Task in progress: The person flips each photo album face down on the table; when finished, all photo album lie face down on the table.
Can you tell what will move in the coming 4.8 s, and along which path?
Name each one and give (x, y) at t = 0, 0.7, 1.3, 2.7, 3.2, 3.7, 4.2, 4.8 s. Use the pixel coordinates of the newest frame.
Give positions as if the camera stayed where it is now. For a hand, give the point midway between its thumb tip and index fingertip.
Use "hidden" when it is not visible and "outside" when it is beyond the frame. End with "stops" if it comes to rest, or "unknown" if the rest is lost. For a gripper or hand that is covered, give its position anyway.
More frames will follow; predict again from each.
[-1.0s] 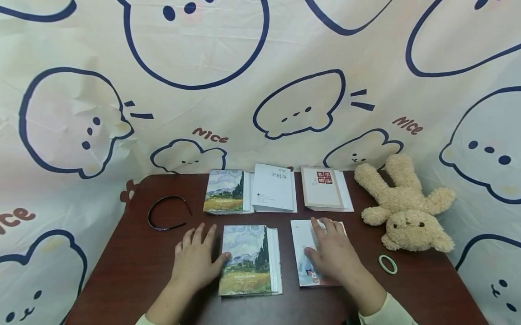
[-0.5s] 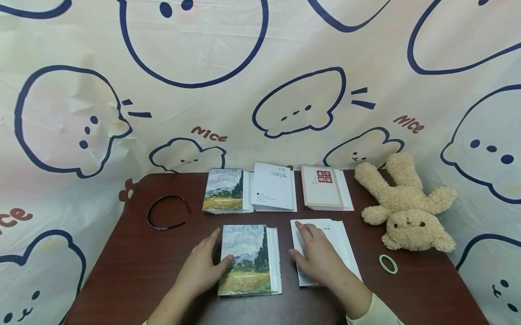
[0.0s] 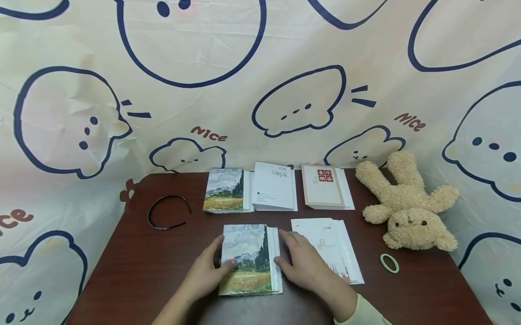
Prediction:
green photo album with landscape painting cover: (250, 259) (248, 259) (249, 258) (248, 255) (243, 254) (241, 254) (238, 255) (248, 254)
left hand: (225, 246) (223, 248) (222, 248) (225, 246) (225, 244) (229, 243) (229, 243) (237, 244)
right hand: (272, 243) (259, 257) (257, 259) (253, 257) (245, 259) (241, 254) (240, 247) (252, 243)

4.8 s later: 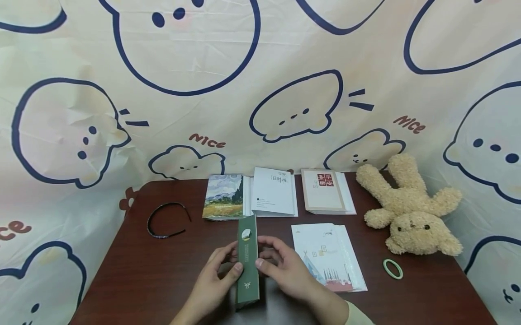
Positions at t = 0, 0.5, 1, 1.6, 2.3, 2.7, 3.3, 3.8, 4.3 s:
green photo album with landscape painting cover: (247, 261) (256, 262) (253, 264) (246, 265) (240, 267) stops
left hand: (236, 251) (243, 255) (241, 262) (234, 266) (228, 266) (227, 263) (233, 259) (246, 253) (260, 254)
right hand: (251, 250) (262, 248) (266, 249) (264, 255) (258, 257) (259, 258) (269, 259) (283, 261) (301, 258)

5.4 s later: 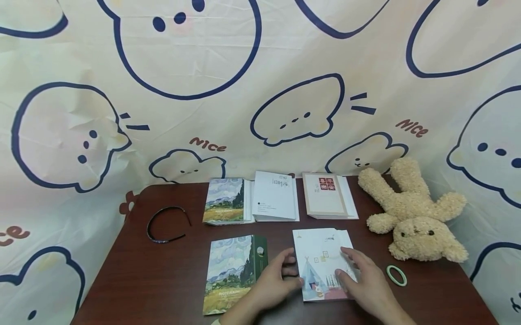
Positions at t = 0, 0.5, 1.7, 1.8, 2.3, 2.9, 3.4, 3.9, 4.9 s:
white and pale blue illustrated photo album: (326, 264) (326, 265) (319, 263) (319, 263) (319, 262) (313, 261) (309, 261) stops
right hand: (333, 260) (335, 262) (327, 262) (326, 263) (323, 264) (319, 266) (315, 266) (306, 268) (306, 264)

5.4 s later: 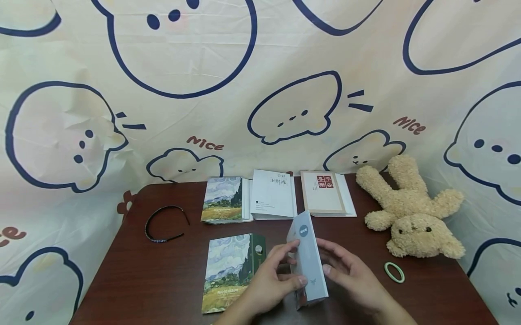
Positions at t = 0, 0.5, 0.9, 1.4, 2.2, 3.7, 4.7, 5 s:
white and pale blue illustrated photo album: (308, 260) (314, 261) (317, 262) (318, 262) (313, 264) (307, 264) stops
left hand: (298, 259) (303, 268) (302, 271) (302, 275) (296, 275) (294, 269) (296, 243) (296, 233)
right hand: (314, 253) (323, 251) (328, 251) (334, 252) (332, 257) (329, 259) (327, 234) (330, 223)

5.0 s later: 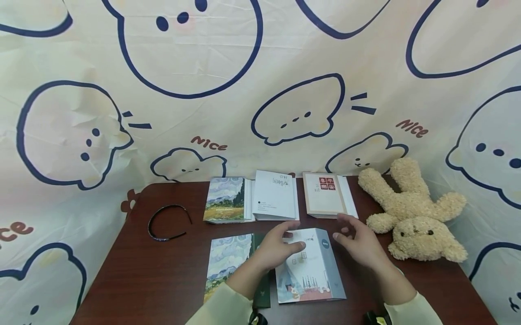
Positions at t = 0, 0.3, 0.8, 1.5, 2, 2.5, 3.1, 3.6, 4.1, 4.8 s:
beige photo album with red characters: (330, 195) (330, 195) (330, 195) (326, 195) (325, 194) (324, 193) (322, 193) (321, 192) (319, 191) (313, 189)
left hand: (298, 233) (296, 224) (299, 215) (304, 207) (308, 208) (308, 208) (308, 207) (307, 206) (303, 202) (300, 198)
right hand: (331, 224) (332, 216) (333, 208) (336, 203) (335, 202) (336, 202) (333, 203) (329, 203) (325, 202) (316, 202)

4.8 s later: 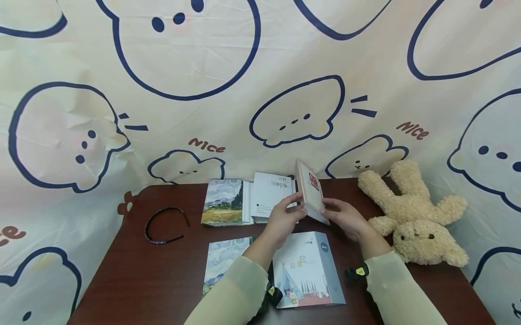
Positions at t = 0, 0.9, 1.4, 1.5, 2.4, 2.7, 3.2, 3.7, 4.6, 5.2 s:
beige photo album with red characters: (312, 191) (305, 189) (305, 189) (306, 189) (314, 188) (320, 189) (325, 190) (330, 192) (330, 196) (327, 199)
left hand: (299, 200) (300, 196) (301, 197) (301, 196) (308, 207) (313, 212) (318, 219) (320, 222) (314, 222) (312, 221)
right hand: (315, 205) (306, 206) (308, 202) (308, 200) (318, 190) (323, 191) (332, 192) (338, 195) (347, 202) (348, 208)

